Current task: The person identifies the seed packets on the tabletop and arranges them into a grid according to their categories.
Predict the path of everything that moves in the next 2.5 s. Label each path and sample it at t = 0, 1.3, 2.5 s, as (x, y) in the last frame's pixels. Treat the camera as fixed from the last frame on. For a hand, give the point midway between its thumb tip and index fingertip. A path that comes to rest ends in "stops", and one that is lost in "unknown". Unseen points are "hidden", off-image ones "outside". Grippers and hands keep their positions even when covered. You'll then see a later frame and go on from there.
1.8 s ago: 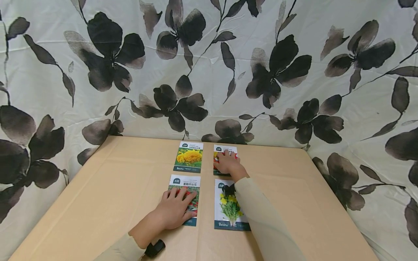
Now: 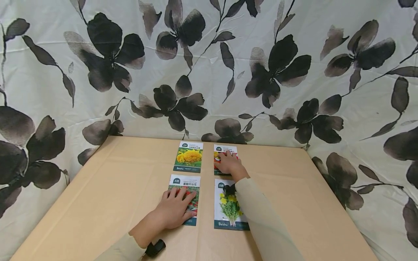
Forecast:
left hand: (195, 206) (192, 204) (184, 190)

